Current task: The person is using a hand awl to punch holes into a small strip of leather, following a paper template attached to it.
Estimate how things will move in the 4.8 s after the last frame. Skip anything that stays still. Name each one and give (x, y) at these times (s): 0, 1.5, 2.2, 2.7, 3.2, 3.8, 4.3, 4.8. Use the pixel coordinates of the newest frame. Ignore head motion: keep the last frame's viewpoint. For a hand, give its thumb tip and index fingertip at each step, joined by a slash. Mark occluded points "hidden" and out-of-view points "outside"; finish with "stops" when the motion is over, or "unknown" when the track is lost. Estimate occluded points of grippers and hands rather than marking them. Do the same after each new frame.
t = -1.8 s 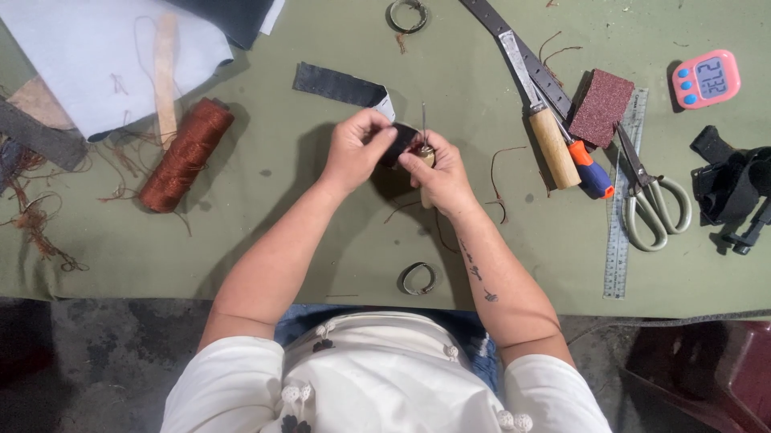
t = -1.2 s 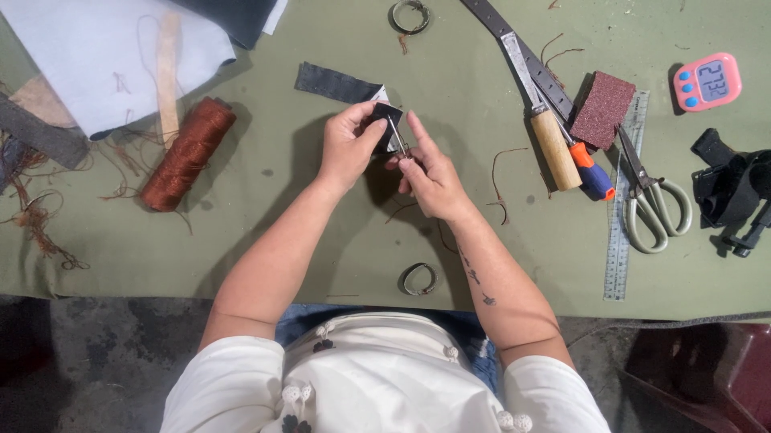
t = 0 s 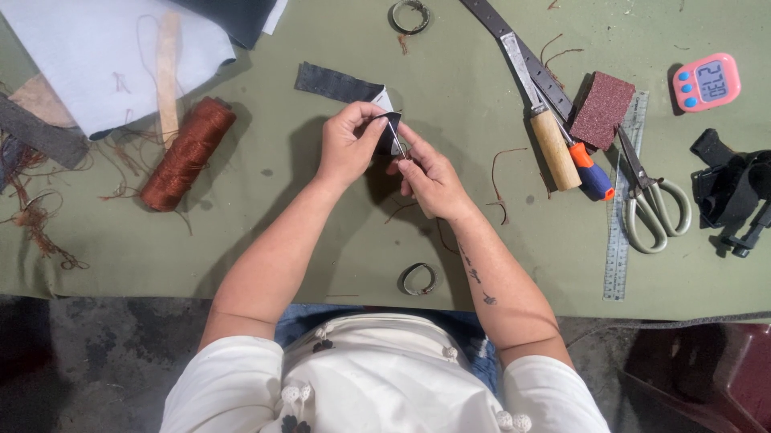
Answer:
wooden-handled awl: (405, 156) (409, 169) (415, 171) (413, 155) (418, 149) (419, 153) (421, 153) (459, 127)
length of brown stitching thread: hidden hidden hidden hidden (413, 123) (400, 115) (397, 127) (392, 108)
left hand: (385, 119)/(388, 112) (398, 135)/(404, 138) (405, 145)/(414, 150) (384, 126)/(386, 133) (387, 123)/(388, 121) (389, 125)/(388, 127) (391, 128)/(389, 130) (313, 89)/(313, 89)
right hand: (405, 162)/(400, 125) (406, 164)/(402, 139) (413, 160)/(409, 126) (406, 159)/(410, 141) (408, 154)/(413, 144) (412, 148)/(408, 138) (410, 148)/(408, 135) (447, 123)/(446, 115)

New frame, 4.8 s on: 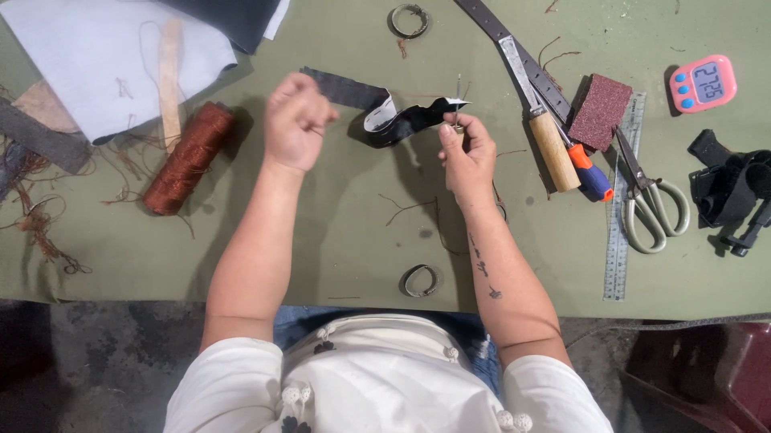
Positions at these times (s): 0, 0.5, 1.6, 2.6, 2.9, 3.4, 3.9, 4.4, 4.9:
wooden-handled awl: (458, 131) (440, 141) (405, 162) (416, 160) (409, 166) stops
length of brown stitching thread: (392, 113) hidden (378, 126) (396, 111) (392, 118) (394, 123) (383, 121) (374, 119) (375, 112)
left hand: (313, 95)/(314, 95) (354, 106)/(354, 113) (380, 122)/(371, 125) (399, 140)/(385, 123) (395, 137)/(389, 126) (392, 135)/(393, 134) (380, 127)/(378, 134) (370, 119)/(368, 125) (370, 118)/(369, 118)
right hand: (446, 127)/(445, 119) (440, 135)/(428, 125) (398, 164)/(393, 150) (414, 150)/(403, 139) (404, 160)/(397, 150) (398, 163)/(394, 153) (397, 167)/(393, 139) (396, 171)/(392, 140) (402, 167)/(394, 148)

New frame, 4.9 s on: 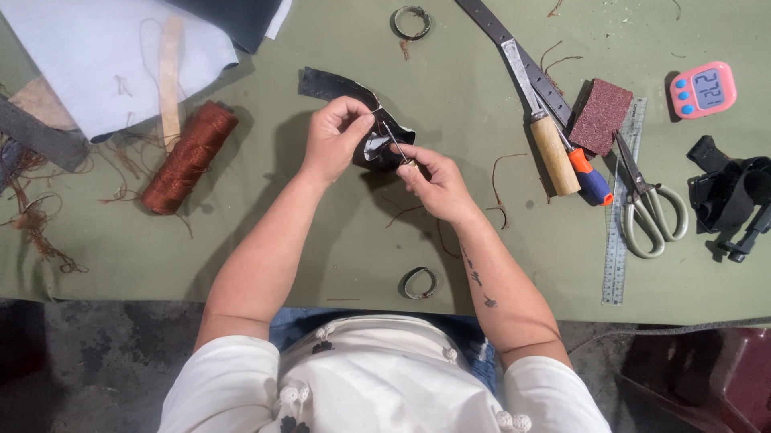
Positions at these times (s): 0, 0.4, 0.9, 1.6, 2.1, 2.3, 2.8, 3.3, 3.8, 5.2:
black leather strip with pale backing: (382, 127) (379, 126) (386, 129) (376, 125) (359, 113) (364, 120) (368, 129) (372, 124) (364, 122) (389, 128)
wooden-handled awl: (407, 164) (406, 166) (417, 157) (490, 135) (536, 140) (518, 149) (528, 146) (429, 172) (446, 164) (497, 138)
length of brown stitching thread: (377, 112) (374, 108) (395, 108) (422, 114) (434, 112) (432, 137) (437, 159) (438, 196) (438, 231) (333, 119)
left hand: (372, 117)/(371, 118) (365, 109)/(365, 111) (384, 127)/(383, 127) (359, 107)/(359, 108) (320, 85)/(321, 85) (343, 98)/(346, 98) (376, 127)/(372, 114) (402, 147)/(401, 141) (416, 168)/(410, 143) (267, 110)/(262, 96)
right hand: (403, 168)/(395, 148) (401, 172)/(398, 141) (411, 158)/(421, 121) (495, 126)/(505, 99) (570, 117)/(594, 101) (540, 116)/(539, 107) (543, 120)/(535, 126) (403, 168)/(407, 140) (427, 152)/(428, 151) (477, 118)/(489, 110)

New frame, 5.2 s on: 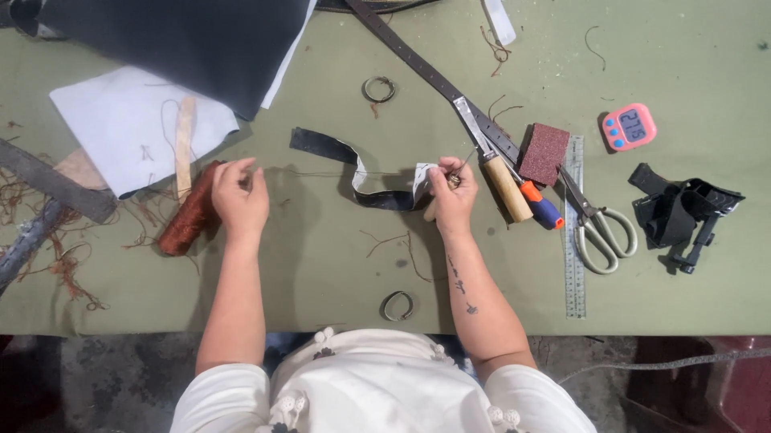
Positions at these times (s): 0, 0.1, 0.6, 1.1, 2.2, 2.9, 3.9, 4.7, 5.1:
black leather strip with pale backing: (360, 180) (356, 183) (353, 168) (350, 165) (347, 167) (344, 159) stops
wooden-handled awl: (451, 183) (445, 185) (424, 185) (409, 186) (412, 187) (376, 193) (381, 199) (390, 217) (388, 206)
length of brown stitching thread: (316, 174) (315, 177) (274, 178) stops
left hand: (258, 173)/(254, 163) (282, 177)/(280, 170) (388, 183)/(386, 170) (372, 177)/(376, 175) (386, 181)/(383, 176) (363, 168)/(366, 159) (365, 174)/(369, 163) (369, 174)/(374, 176) (374, 177)/(379, 181)
right hand: (432, 168)/(441, 161) (423, 173)/(434, 163) (402, 175)/(413, 164) (388, 180)/(396, 163) (393, 176)/(398, 170) (379, 192)/(368, 177) (381, 194)/(369, 178) (384, 193)/(370, 192) (386, 189)/(376, 197)

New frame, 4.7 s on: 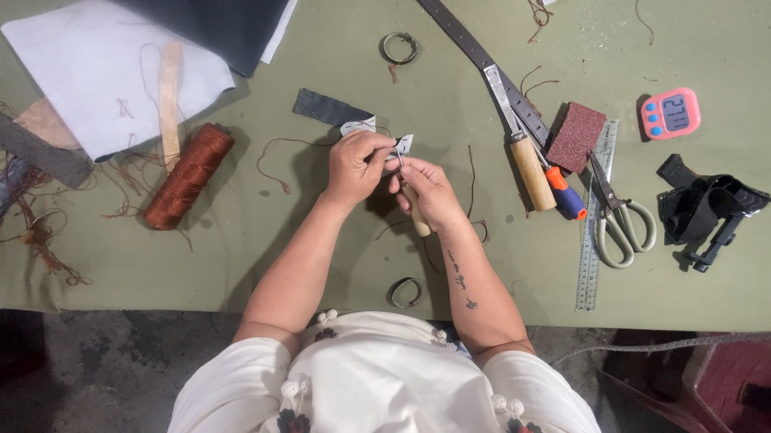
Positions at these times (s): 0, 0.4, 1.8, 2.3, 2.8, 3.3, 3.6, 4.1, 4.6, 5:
black leather strip with pale backing: (359, 125) (358, 127) (362, 141) (367, 130) (364, 125) (357, 119) (359, 116) (367, 122) stops
wooden-handled awl: (408, 192) (409, 179) (422, 191) (409, 193) (406, 174) (392, 171) (391, 172) (394, 170) (420, 170) (425, 171)
length of brown stitching thread: (279, 140) (279, 140) (328, 131) (279, 145) stops
left hand: (391, 144)/(398, 146) (397, 148)/(402, 153) (277, 136)/(285, 129) (384, 162)/(384, 148) (401, 145)/(400, 141) (384, 138)/(386, 141) (377, 134)/(379, 136) (372, 127)/(371, 129) (393, 141)/(391, 143) (397, 146)/(394, 149)
right hand: (405, 165)/(389, 163) (407, 161)/(395, 168) (418, 156)/(405, 156) (409, 157)/(394, 155) (404, 160)/(388, 153) (397, 164)/(384, 150) (397, 169)/(387, 148) (395, 171)/(386, 152) (395, 163)/(404, 155) (404, 158)/(407, 157)

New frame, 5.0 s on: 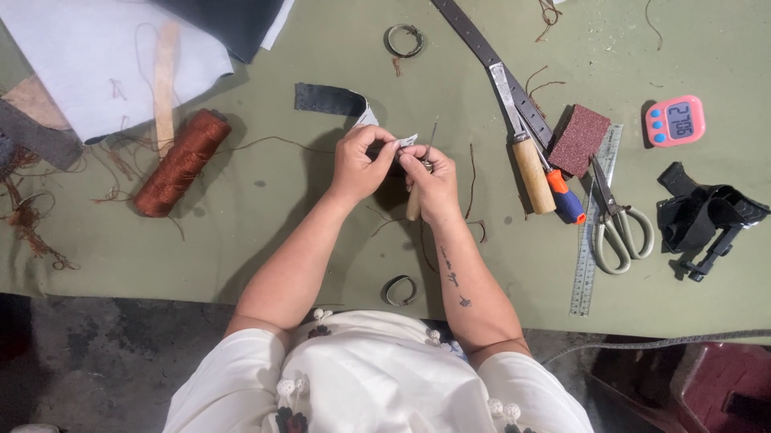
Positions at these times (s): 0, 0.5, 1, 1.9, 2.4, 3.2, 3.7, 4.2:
wooden-handled awl: (424, 168) (425, 176) (434, 169) (436, 185) (460, 177) (411, 179) stops
length of brown stitching thread: (277, 138) (280, 146) (282, 149) (296, 155) (442, 124) (460, 149) (421, 201) (439, 196)
left hand: (396, 141)/(394, 144) (398, 145)/(395, 149) (401, 147)/(397, 152) (395, 143)/(392, 149) (382, 135)/(379, 139) (361, 116)/(360, 115) (389, 139)/(390, 132) (407, 155)/(403, 134)
right hand: (403, 154)/(406, 153) (408, 169)/(407, 166) (426, 150)/(428, 155) (421, 170)/(401, 149) (471, 153)/(506, 112) (442, 144)/(472, 115) (392, 150)/(398, 136) (412, 146)/(410, 143)

